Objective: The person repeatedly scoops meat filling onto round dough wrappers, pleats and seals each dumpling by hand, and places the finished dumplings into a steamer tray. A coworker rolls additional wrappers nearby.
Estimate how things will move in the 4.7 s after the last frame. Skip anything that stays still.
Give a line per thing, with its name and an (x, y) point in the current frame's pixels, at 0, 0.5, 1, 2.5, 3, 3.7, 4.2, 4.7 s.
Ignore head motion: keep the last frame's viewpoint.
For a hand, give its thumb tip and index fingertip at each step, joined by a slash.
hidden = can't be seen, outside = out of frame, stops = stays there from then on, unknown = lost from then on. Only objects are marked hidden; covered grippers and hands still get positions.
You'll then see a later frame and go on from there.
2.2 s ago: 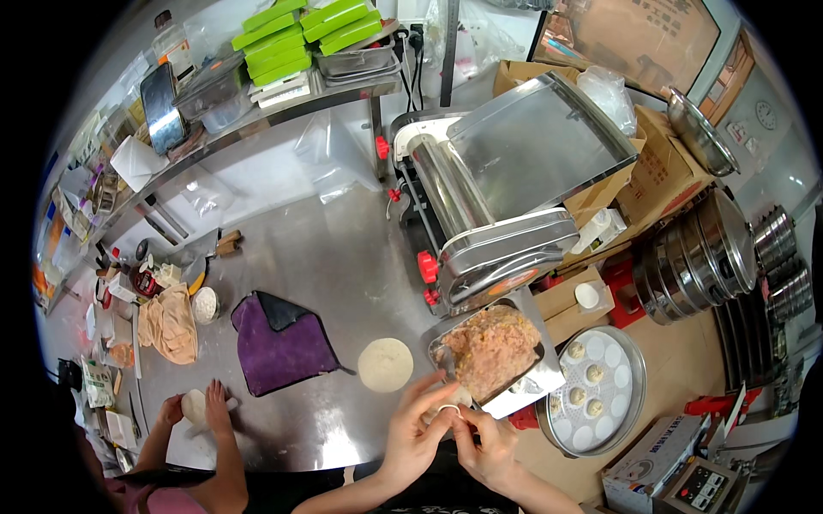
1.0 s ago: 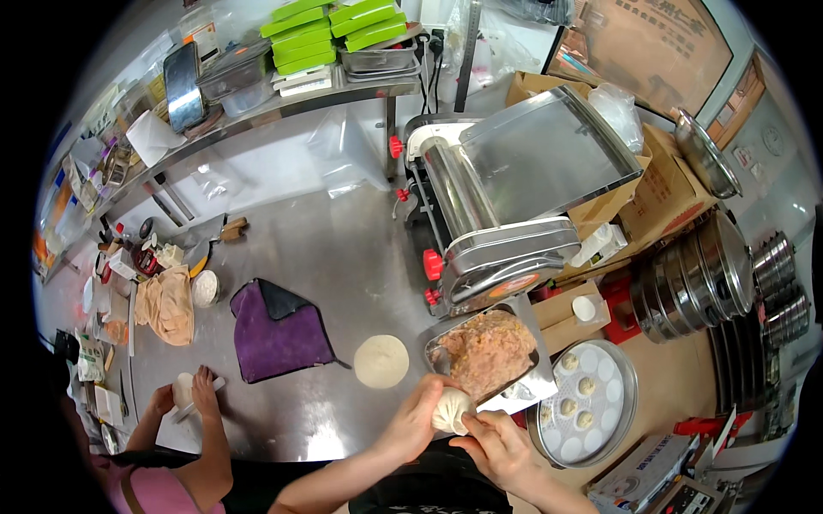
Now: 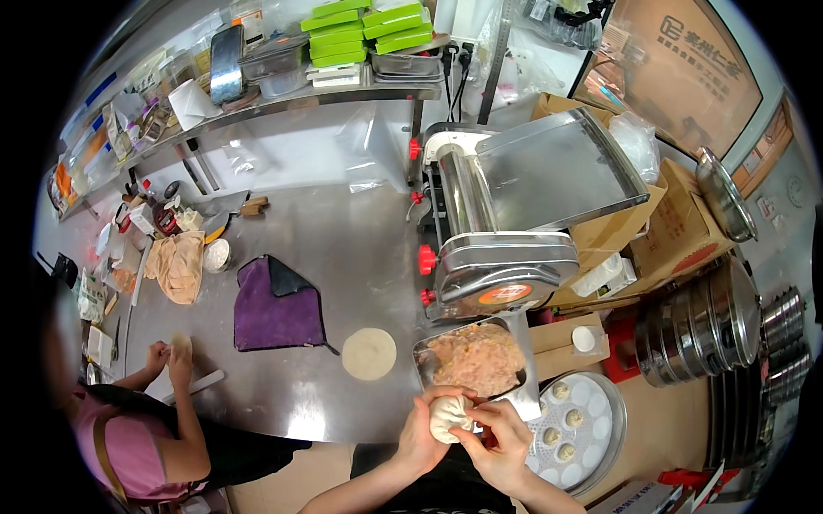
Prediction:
pleated dumpling: (450, 419) (420, 438) (369, 482) (389, 416) (391, 420) (394, 415) stops
left hand: (410, 395)/(461, 392) (382, 416)/(435, 417) (363, 443)/(397, 468) (364, 424)/(377, 395) (367, 417)/(383, 395) (366, 417)/(381, 396) (350, 409)/(348, 392) (353, 406)/(352, 394)
right hand: (454, 428)/(467, 413) (425, 456)/(442, 437) (372, 491)/(369, 474) (403, 426)/(406, 401) (405, 426)/(407, 402) (417, 425)/(413, 401) (467, 402)/(471, 400) (487, 382)/(491, 378)

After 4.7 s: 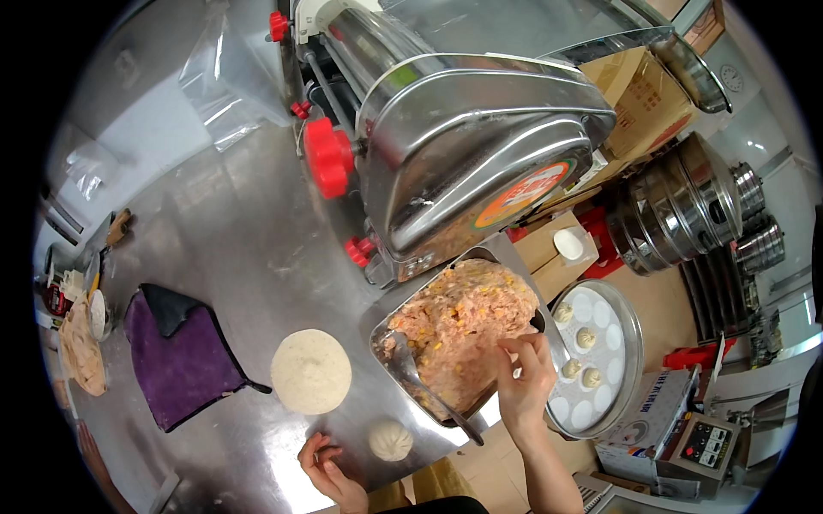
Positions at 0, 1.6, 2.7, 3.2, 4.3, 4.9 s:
pleated dumpling: (390, 441) (391, 440) hidden (544, 443) (562, 412) (562, 412)
left hand: (327, 459)/(318, 438) (399, 457)/(386, 451) (345, 444)/(338, 436) (349, 440)/(334, 431) (331, 435)/(329, 429) (314, 461)/(310, 451)
right hand: (500, 351)/(504, 345) (406, 454)/(405, 446) (381, 447)/(379, 434) (540, 450)/(551, 428) (487, 485)/(485, 476) (336, 338)/(344, 335)

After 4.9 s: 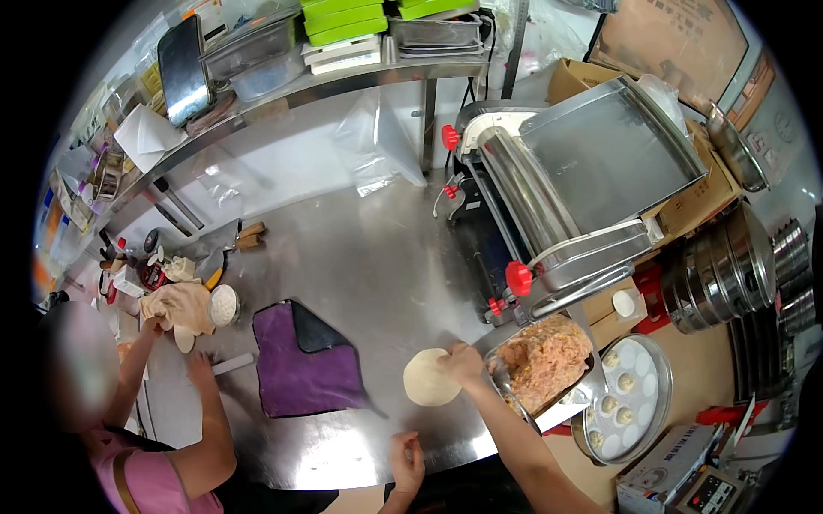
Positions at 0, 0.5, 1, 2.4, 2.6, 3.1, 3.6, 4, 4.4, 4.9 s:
round dough wrapper: (432, 377) (418, 421) (449, 430) (452, 407) (446, 408) (445, 405) (451, 405) (455, 403) (450, 404) (437, 393)
metal spoon: (509, 391) (509, 391) (507, 401) (500, 398) (523, 368) (507, 372) (505, 392) (497, 404) stops
left hand: (416, 440)/(416, 433) (384, 371)/(405, 362) (431, 409)/(454, 391) (434, 389)/(456, 376) (429, 391)/(451, 378) (428, 388)/(450, 376) (438, 387)/(458, 377) (447, 384)/(466, 377) (442, 386)/(463, 378) (422, 376)/(442, 366)
right hand: (445, 355)/(451, 354) (427, 405)/(434, 395) (517, 428)/(528, 413) (504, 428)/(508, 406) (518, 403)/(527, 378) (503, 397)/(511, 385) (501, 410)/(511, 391) (494, 424)/(503, 403) (514, 423)/(513, 413) (508, 411)/(506, 417)

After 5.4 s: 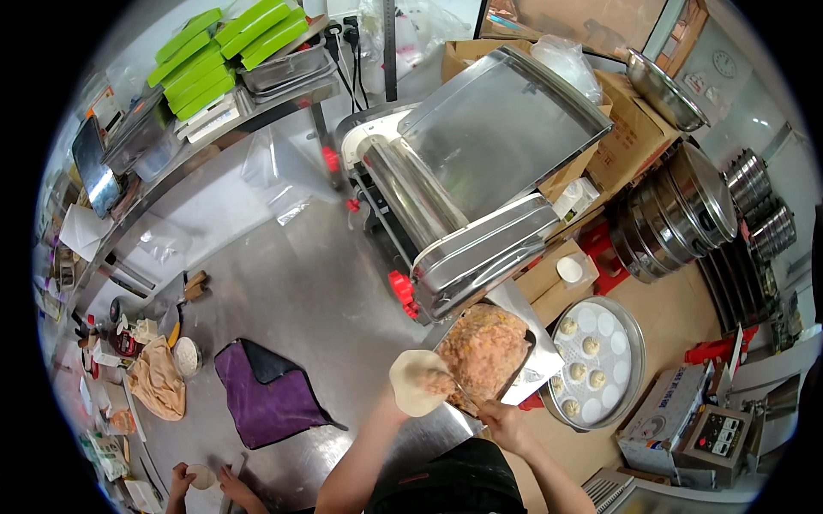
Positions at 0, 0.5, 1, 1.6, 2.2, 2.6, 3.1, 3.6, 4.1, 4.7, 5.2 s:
round dough wrapper: (419, 383) (423, 383) (412, 387) (389, 398) (410, 408) (407, 410) (407, 412) (402, 419) (399, 419) (395, 403) (427, 393)
metal spoon: (457, 389) (447, 393) (453, 393) (471, 409) (473, 414) (484, 412) (475, 412) (466, 406) (459, 400) (450, 392) (456, 404)
left hand: (431, 370)/(442, 364) (401, 358)/(424, 352) (391, 364)/(416, 354) (370, 381)/(390, 370) (394, 389)/(414, 380) (391, 392)/(411, 383) (391, 395)/(412, 386) (383, 403)/(402, 393) (379, 403)/(397, 392) (380, 383)/(395, 377) (409, 371)/(431, 360)
right hand: (484, 416)/(472, 396) (461, 439)/(456, 413) (469, 436)/(463, 410) (480, 447)/(482, 422) (494, 450)/(487, 430) (504, 451)/(498, 427) (488, 445)/(484, 429) (478, 433)/(472, 414) (466, 414)/(464, 417) (472, 403)/(464, 405) (475, 433)/(467, 409)

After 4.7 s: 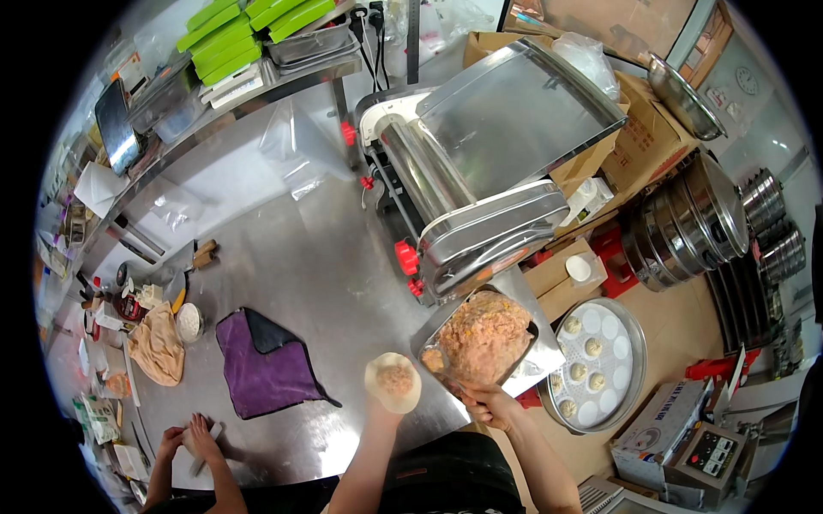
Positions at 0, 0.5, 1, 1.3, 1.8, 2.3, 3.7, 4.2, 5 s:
round dough wrapper: (392, 383) (425, 374) (428, 369) (427, 374) (429, 372) (430, 380) (400, 372) (411, 376) (443, 363)
metal spoon: (449, 377) (453, 387) (450, 385) (457, 377) (451, 401) (455, 370) (519, 349) (529, 348) (515, 359)
left hand: (379, 362)/(395, 357) (410, 350)/(433, 341) (404, 346)/(432, 337) (399, 349)/(431, 337) (404, 346)/(432, 334) (417, 350)/(445, 344) (376, 351)/(399, 337) (391, 356)/(416, 343) (426, 340)/(448, 338)
right hand: (469, 390)/(461, 391) (469, 419)/(464, 394) (474, 432)/(467, 407) (487, 420)/(478, 395) (496, 438)/(479, 415) (492, 415)/(479, 389) (528, 394)/(528, 365) (530, 393)/(531, 369) (517, 399)/(517, 379)

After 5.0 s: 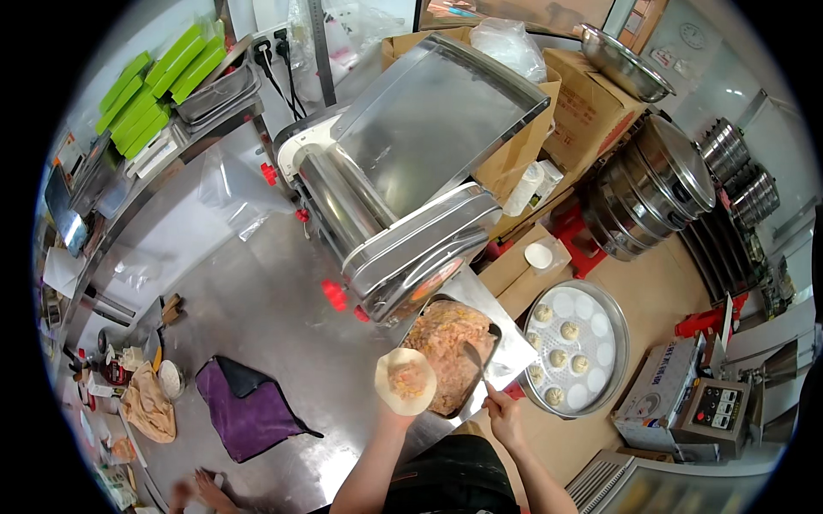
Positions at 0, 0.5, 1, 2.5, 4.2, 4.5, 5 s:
round dough wrapper: (405, 382) (399, 390) (413, 390) (412, 425) (415, 439) (421, 437) (435, 434)
metal spoon: (478, 364) (469, 386) (444, 397) hidden hidden hidden hidden
left hand: (384, 362)/(405, 357) (378, 370)/(398, 363) (412, 373)/(423, 367) (380, 411)/(392, 388) (432, 447)/(423, 415) (441, 441)/(431, 415) (451, 441)/(443, 417)
right hand: (489, 403)/(484, 383) (478, 422)/(475, 404) (468, 439)/(459, 414) (452, 425)/(451, 422) (456, 447)/(449, 439) (459, 447)/(462, 435) (464, 443)/(465, 425)

